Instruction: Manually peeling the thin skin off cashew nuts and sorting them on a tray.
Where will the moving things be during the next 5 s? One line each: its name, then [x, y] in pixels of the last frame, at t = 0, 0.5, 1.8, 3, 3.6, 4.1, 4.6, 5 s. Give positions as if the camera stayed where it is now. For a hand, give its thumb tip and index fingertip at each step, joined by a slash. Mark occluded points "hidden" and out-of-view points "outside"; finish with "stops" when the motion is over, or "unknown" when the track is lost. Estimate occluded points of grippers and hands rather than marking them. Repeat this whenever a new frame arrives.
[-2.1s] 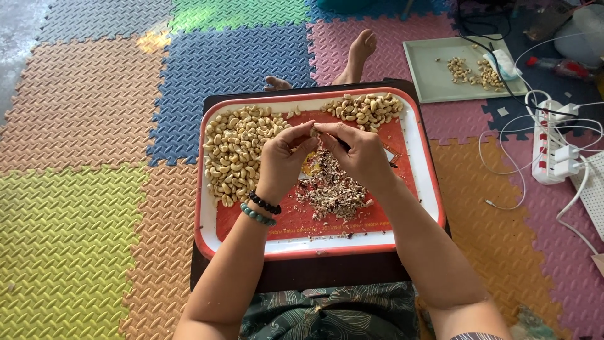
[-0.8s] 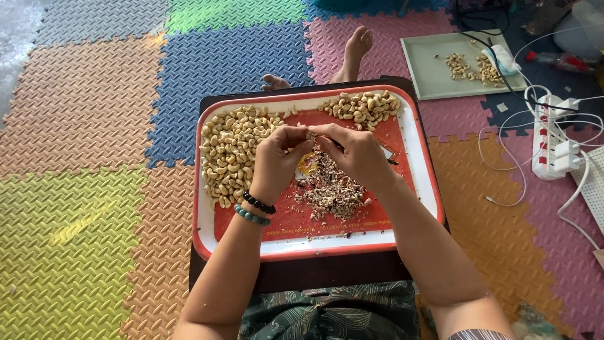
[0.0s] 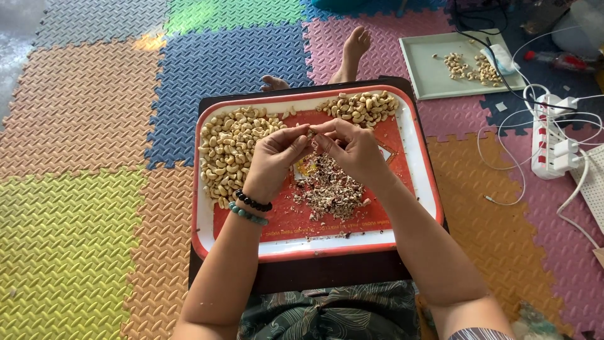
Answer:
small black peeling knife: [342, 144] [339, 147] [341, 142] [370, 121] [341, 133] [346, 128] [352, 127] [341, 139]
left hand: [303, 138]/[305, 127] [303, 139]/[298, 122] [302, 136]/[305, 126] [287, 137]/[278, 128] [308, 142]/[308, 131] [312, 142]/[311, 132] [306, 139]/[307, 134] [310, 146]/[311, 144]
right hand: [317, 136]/[313, 129] [311, 138]/[307, 122] [315, 135]/[312, 129] [358, 129]/[357, 105] [308, 144]/[318, 103] [314, 134]/[327, 97] [321, 132]/[332, 89] [317, 144]/[313, 117]

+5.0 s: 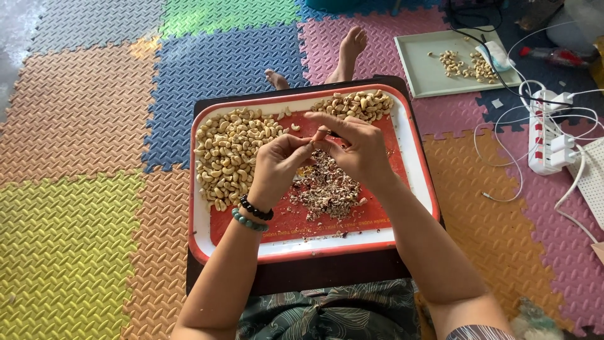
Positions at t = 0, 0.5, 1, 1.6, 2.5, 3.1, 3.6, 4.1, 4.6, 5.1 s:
small black peeling knife: [340, 139] [335, 137] [338, 141] [339, 135] [348, 130] [342, 132] [345, 131] [408, 133] [346, 135] [337, 145]
cashew nut: hidden hidden hidden hidden hidden hidden hidden hidden [313, 137] [298, 129]
left hand: [309, 146]/[309, 144] [306, 140]/[308, 141] [308, 141]/[312, 144] [308, 142]/[309, 136] [308, 141]/[311, 131] [308, 141]/[312, 133] [303, 137]/[308, 128] [282, 132]/[286, 121] [310, 144]/[311, 131] [296, 136]/[293, 125]
right hand: [315, 144]/[311, 117] [317, 142]/[316, 109] [309, 139]/[308, 115] [314, 141]/[318, 102] [319, 135]/[336, 84] [317, 140]/[331, 89] [321, 132]/[335, 84] [367, 128]/[378, 89] [319, 145]/[321, 93] [318, 133]/[310, 114]

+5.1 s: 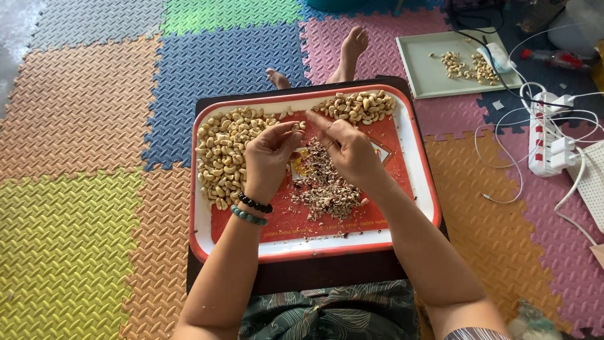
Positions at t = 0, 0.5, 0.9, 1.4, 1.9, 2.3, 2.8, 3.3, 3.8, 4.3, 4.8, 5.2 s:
small black peeling knife: [338, 144] [336, 147] [334, 150] [335, 148] [338, 145] [336, 147] [337, 147] [339, 147] [339, 146] [352, 136] [390, 140] [347, 137]
left hand: [297, 135]/[294, 125] [303, 139]/[300, 130] [305, 139]/[301, 131] [306, 138]/[302, 131] [307, 137]/[304, 132] [304, 137]/[300, 132] [305, 138]/[300, 133] [307, 139]/[302, 131] [306, 140]/[300, 131] [302, 138]/[300, 131] [296, 142]/[300, 132] [310, 145]/[310, 131]
right hand: [319, 133]/[311, 114] [311, 139]/[306, 123] [309, 137]/[300, 123] [309, 135]/[303, 121] [314, 131]/[307, 122] [311, 135]/[304, 127] [312, 136]/[305, 128] [316, 137]/[307, 128] [316, 137]/[309, 129] [331, 125]/[324, 114] [358, 133]/[359, 94] [322, 143]/[325, 101]

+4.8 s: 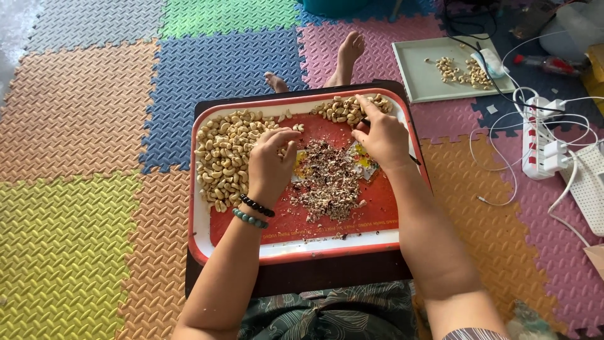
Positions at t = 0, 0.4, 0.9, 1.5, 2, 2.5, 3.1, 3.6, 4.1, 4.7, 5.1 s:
small black peeling knife: [389, 141] [347, 137] [343, 145] [330, 151] [333, 149] [337, 147] [355, 130] [390, 117] [361, 128] [339, 146] [334, 150]
cashew nut: hidden [317, 139] [303, 131] [297, 132] [301, 135] [307, 143] [306, 139] hidden hidden hidden hidden
cashew nut: hidden hidden hidden hidden hidden hidden hidden hidden [336, 131] [300, 130] [302, 131]
left hand: [295, 142]/[300, 133] [310, 146]/[309, 132] [295, 133]/[301, 128] [295, 133]/[301, 129] [297, 133]/[303, 130] [302, 137]/[307, 135] [301, 138]/[304, 130] [279, 137]/[279, 125] [311, 149]/[311, 134] [300, 135]/[301, 127] [301, 137]/[301, 127]
right hand: [357, 134]/[358, 95] [321, 144]/[324, 102] [322, 132]/[313, 115] [310, 141]/[302, 123] [308, 140]/[299, 124] [310, 138]/[303, 126] [331, 140]/[336, 95] [375, 129]/[375, 98] [336, 133]/[340, 100] [318, 132]/[308, 121] [312, 141]/[303, 124]

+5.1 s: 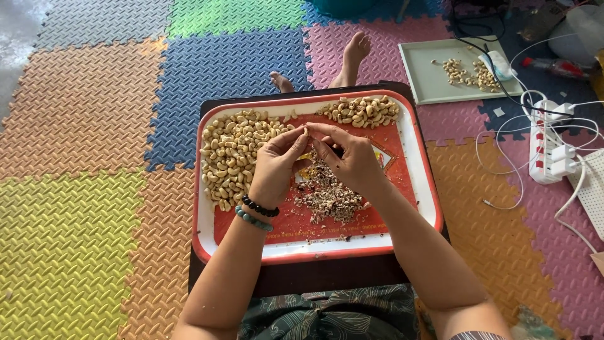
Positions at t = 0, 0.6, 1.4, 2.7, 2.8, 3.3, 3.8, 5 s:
small black peeling knife: [338, 150] [338, 150] [341, 148] [395, 112] [399, 109] [393, 137] [344, 139] [335, 151]
left hand: [304, 136]/[305, 127] [306, 138]/[304, 129] [307, 143]/[309, 132] [299, 143]/[302, 133] [282, 141]/[289, 135] [301, 145]/[305, 134] [306, 142]/[307, 128] [305, 139]/[303, 126]
right hand: [316, 141]/[307, 124] [313, 138]/[306, 128] [317, 136]/[314, 130] [365, 108]/[363, 91] [386, 102]/[395, 81] [362, 127]/[361, 95] [325, 131]/[322, 107] [310, 138]/[304, 123]

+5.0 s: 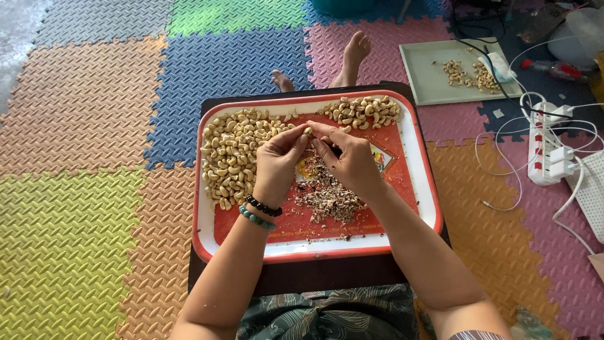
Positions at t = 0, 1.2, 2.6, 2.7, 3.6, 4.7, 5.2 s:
right hand: [312, 137]/[306, 122] [314, 137]/[311, 129] [311, 139]/[306, 132] [312, 139]/[307, 135] [316, 134]/[312, 127] stops

